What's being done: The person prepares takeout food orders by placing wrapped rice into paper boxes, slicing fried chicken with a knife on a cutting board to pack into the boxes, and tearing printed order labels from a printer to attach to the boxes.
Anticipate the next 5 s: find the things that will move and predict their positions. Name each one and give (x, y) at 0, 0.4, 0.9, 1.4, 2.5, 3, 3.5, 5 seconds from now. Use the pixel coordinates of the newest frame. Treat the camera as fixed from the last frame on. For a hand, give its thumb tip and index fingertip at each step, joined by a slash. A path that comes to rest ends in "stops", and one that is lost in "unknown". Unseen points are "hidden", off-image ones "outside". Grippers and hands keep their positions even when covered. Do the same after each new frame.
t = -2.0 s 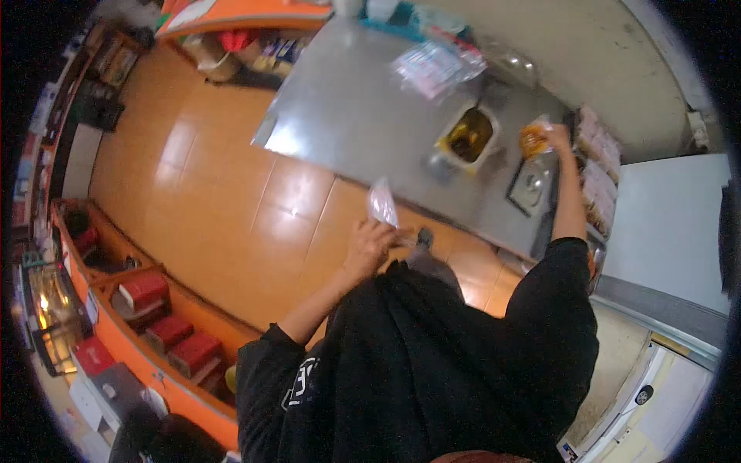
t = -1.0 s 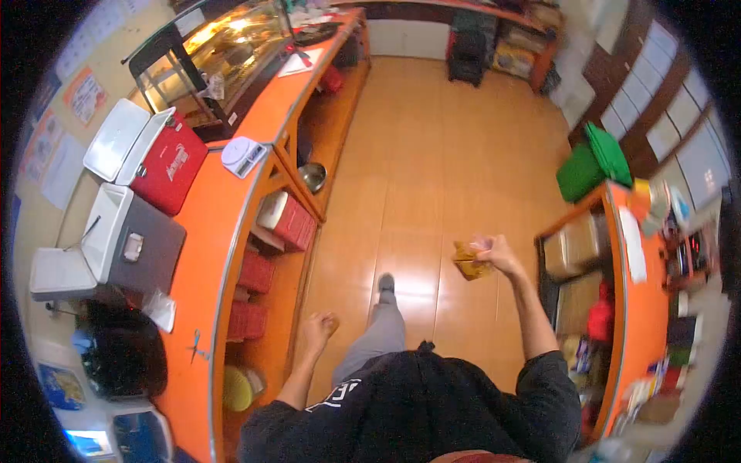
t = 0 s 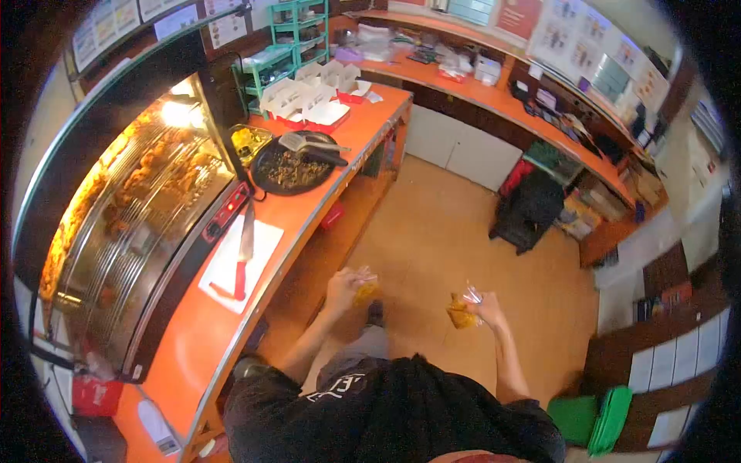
small clear sauce bag: (365, 288) (368, 108) (341, 58) (325, 52) (310, 32) hidden hidden hidden
bunch of yellow sauce bags: (463, 310) (453, 148) (400, 62) (310, 31) (309, 37) hidden hidden hidden
left hand: (362, 282)/(366, 276) (365, 105)/(365, 103) (339, 58)/(340, 56) (322, 53)/(323, 50) (307, 31)/(308, 29) (303, 34)/(299, 39) unknown
right hand: (467, 307)/(467, 305) (458, 147)/(457, 146) (401, 60)/(401, 59) (315, 31)/(313, 29) (308, 36)/(307, 36) (306, 36)/(305, 36) unknown

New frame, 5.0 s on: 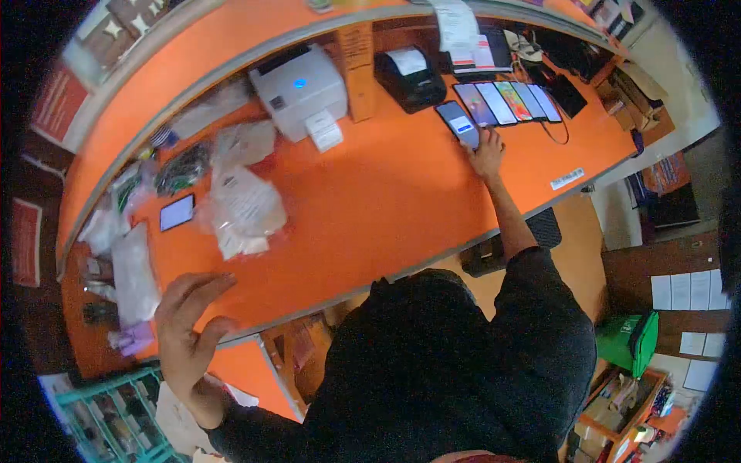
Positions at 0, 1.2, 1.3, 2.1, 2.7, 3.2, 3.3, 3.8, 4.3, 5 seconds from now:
printed order receipt: (406, 60) (406, 60) (406, 60) (406, 60) (406, 60) (406, 60) (406, 60) (406, 60) (399, 72) (476, 94)
left hand: (239, 326)/(221, 282) (352, 276)/(329, 250) (360, 268)/(330, 252) (346, 279)/(323, 257) (354, 275)/(330, 252) (355, 273)/(331, 251) (353, 277)/(329, 255) (357, 265)/(335, 247) (412, 129)/(406, 93) (411, 107)/(403, 87)
right hand: (461, 141)/(481, 125) (503, 129)/(517, 123) (502, 129)/(516, 122) (502, 122)/(516, 113) (501, 122)/(514, 115) (489, 113)/(503, 105) (490, 114)/(504, 106) (468, 94)/(478, 86) (406, 57)/(406, 48) (496, 100)/(492, 95)

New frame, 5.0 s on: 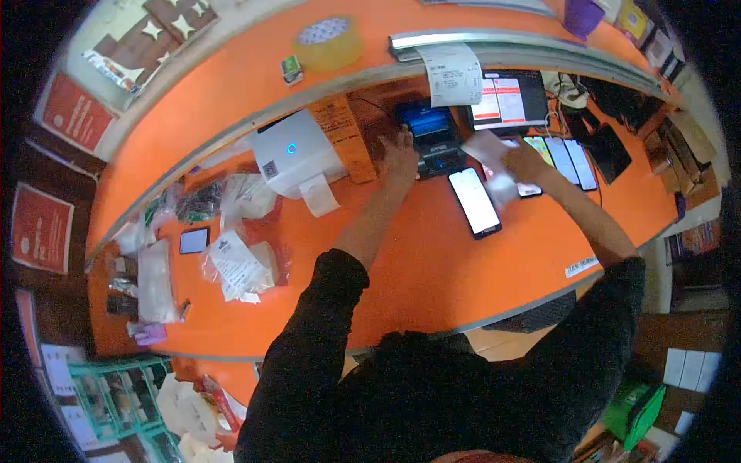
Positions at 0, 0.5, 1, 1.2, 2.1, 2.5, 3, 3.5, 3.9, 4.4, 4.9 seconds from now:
printed order receipt: (492, 162) (418, 251) outside outside outside outside outside outside outside hidden hidden
left hand: (414, 175)/(408, 150) (420, 331)/(413, 291) outside outside outside outside outside outside outside outside outside
right hand: (514, 173)/(510, 166) (418, 262)/(410, 221) outside unknown

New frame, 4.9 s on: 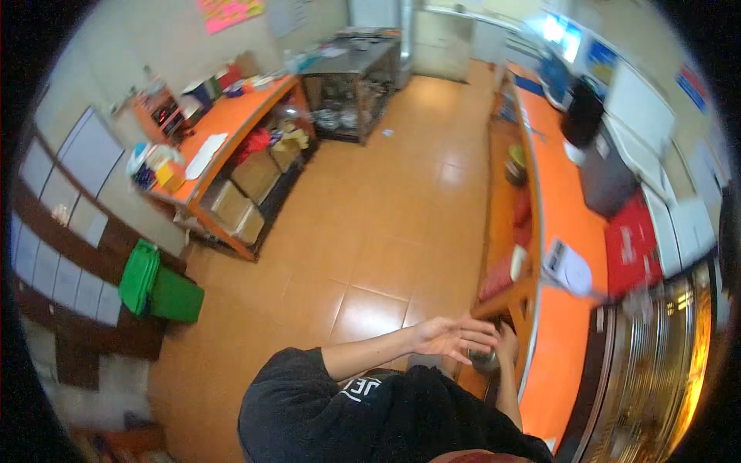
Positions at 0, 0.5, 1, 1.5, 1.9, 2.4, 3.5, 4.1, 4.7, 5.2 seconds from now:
stack of orange and white paper boxes: (167, 169) (167, 169) (167, 169) (167, 165) (195, 128) (199, 102) stops
left hand: (479, 317)/(501, 334) (364, 184)/(363, 188) (256, 135)/(246, 136) (157, 173)/(152, 183) (186, 135)/(180, 141) (187, 79)/(184, 80) (188, 85)/(187, 87) stops
right hand: (502, 338)/(507, 330) (405, 150)/(411, 154) (264, 110)/(265, 110) (214, 103)/(215, 104) (189, 81)/(190, 81) (186, 89)/(190, 91) (187, 85)/(190, 83) (184, 88)/(185, 87) stops

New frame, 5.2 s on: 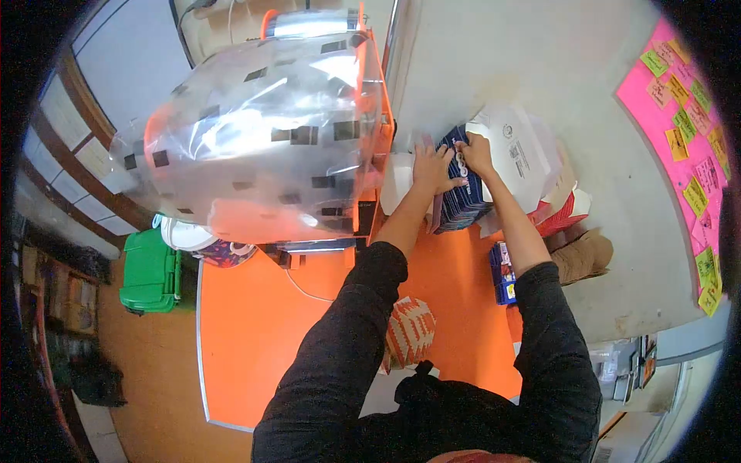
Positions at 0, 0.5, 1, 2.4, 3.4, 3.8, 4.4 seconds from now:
blue paper takeout box: (492, 153) (594, 211) outside hidden hidden hidden hidden
blue paper takeout box: hidden (550, 232) outside hidden hidden hidden hidden
left hand: (466, 182)/(449, 147) (502, 225)/(463, 179) outside unknown
right hand: (457, 141)/(465, 142) (568, 205)/(558, 197) outside unknown

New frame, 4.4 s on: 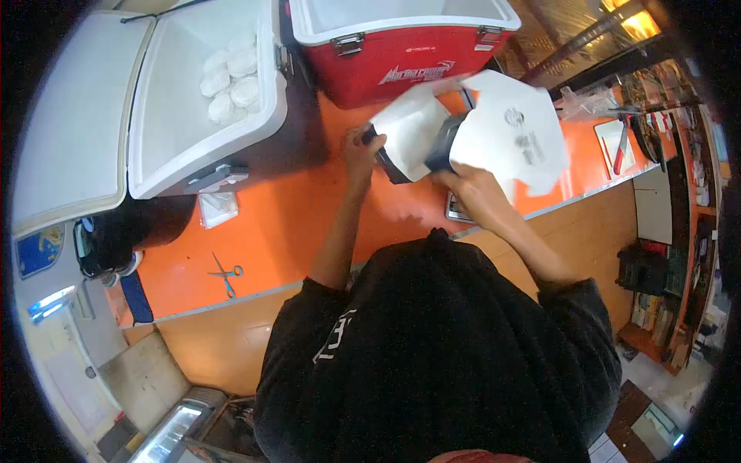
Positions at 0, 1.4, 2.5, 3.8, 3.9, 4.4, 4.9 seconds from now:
blue paper takeout box: (492, 137) (437, 175) stops
blue paper takeout box: (411, 133) hidden (417, 116) (405, 117) stops
rice ball in red-printed wrapper: hidden (352, 66) (372, 73) (407, 147) (407, 150) (403, 136) (406, 138)
rice ball in red-printed wrapper: hidden (365, 36) (379, 55) (405, 111) (405, 113) (402, 99) (421, 192)
left hand: (385, 137)/(373, 128) (368, 140)/(356, 137) (391, 145)/(380, 133) (373, 141)/(372, 140) (374, 138)/(370, 137) (375, 129)/(372, 135) (370, 113)/(364, 111)
right hand: (449, 192)/(442, 182) (357, 54)/(365, 58) (373, 69)/(362, 60) (403, 106)/(401, 111) (403, 107)/(401, 112) (401, 108)/(403, 93) (423, 201)/(431, 177)

